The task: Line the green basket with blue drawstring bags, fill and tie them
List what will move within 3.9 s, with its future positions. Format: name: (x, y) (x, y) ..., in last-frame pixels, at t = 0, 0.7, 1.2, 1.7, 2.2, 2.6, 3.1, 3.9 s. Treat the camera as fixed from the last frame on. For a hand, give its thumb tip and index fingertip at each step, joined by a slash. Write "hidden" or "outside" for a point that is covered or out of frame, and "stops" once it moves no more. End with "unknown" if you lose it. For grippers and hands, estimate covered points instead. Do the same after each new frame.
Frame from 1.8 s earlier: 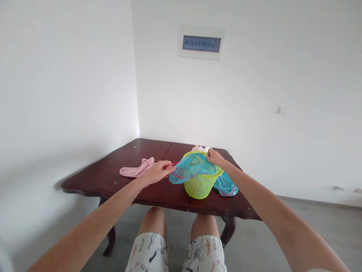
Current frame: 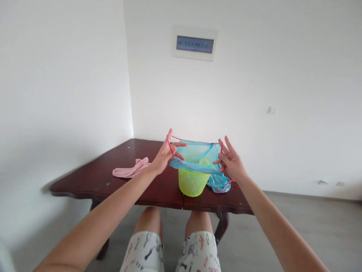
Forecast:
blue drawstring bag: (196, 157) (194, 169) (199, 160) (195, 162) (196, 158) (187, 169) (191, 160) (194, 154)
left hand: (177, 147)/(170, 130) (216, 172)/(212, 175) (206, 172)/(207, 176) (199, 160)/(203, 165) (159, 137)/(181, 144) (180, 146)/(189, 156) (167, 131)/(176, 145) (155, 124)/(163, 122)
right hand: (218, 155)/(226, 137) (219, 155)/(219, 137) (235, 148)/(242, 130) (239, 140)/(235, 134) (238, 143)/(232, 142) (204, 149)/(188, 157) (185, 163)/(185, 173) (238, 137)/(232, 139)

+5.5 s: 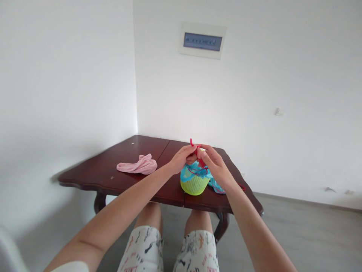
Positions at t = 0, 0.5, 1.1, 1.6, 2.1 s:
blue drawstring bag: (194, 172) (198, 172) (193, 170) (194, 175) (204, 165)
left hand: (199, 145)/(198, 158) (201, 146)/(203, 154) (202, 144)/(202, 155) (202, 154)/(211, 156) (197, 163)/(194, 175)
right hand: (200, 152)/(197, 149) (213, 146)/(213, 153) (205, 164)/(204, 162) (205, 154)/(198, 166) (217, 145)/(217, 151)

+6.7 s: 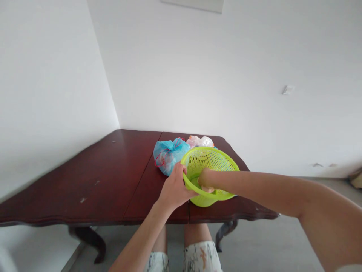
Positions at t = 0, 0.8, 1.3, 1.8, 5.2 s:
green plastic basket: (209, 175) (199, 178) stops
pink cloth: hidden hidden (151, 204) (138, 180) (138, 180)
left hand: (199, 188)/(186, 175) (188, 196)/(170, 169) (150, 210)/(151, 200) (142, 195)/(141, 185) unknown

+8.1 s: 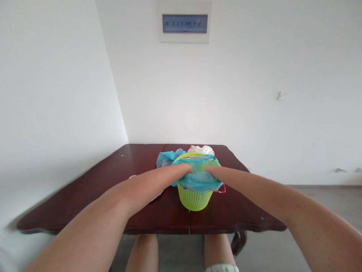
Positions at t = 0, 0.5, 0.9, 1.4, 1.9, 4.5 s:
crumpled white and orange wrapper: (201, 150) (201, 150) (201, 150) (201, 150) (201, 150) (223, 140)
left hand: (189, 177)/(188, 178) (194, 162)/(199, 162) (191, 155)/(192, 153) (185, 159)/(189, 153) (185, 180)/(187, 179) (197, 189)/(187, 186)

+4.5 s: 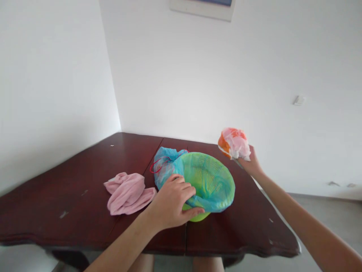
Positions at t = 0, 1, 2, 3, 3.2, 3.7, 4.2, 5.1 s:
blue drawstring bag: (204, 184) (204, 184) (207, 177) (205, 172) (204, 166) (209, 170) (213, 193) (211, 203)
crumpled white and orange wrapper: (234, 144) (202, 181) (206, 177) (206, 177) (206, 177) hidden hidden hidden
left hand: (205, 210)/(190, 203) (200, 205)/(195, 193) (190, 182)/(191, 184) (182, 151)/(180, 156) (183, 139)/(179, 148) (192, 154)/(188, 146) (187, 175)/(177, 166) (186, 165)/(177, 168)
right hand: (234, 156)/(238, 148) (202, 180)/(197, 175) (236, 191)/(233, 192) (230, 163)/(231, 169) (228, 158)/(231, 161) (244, 132)/(242, 143) (291, 199)/(266, 170) (273, 263)/(259, 239)

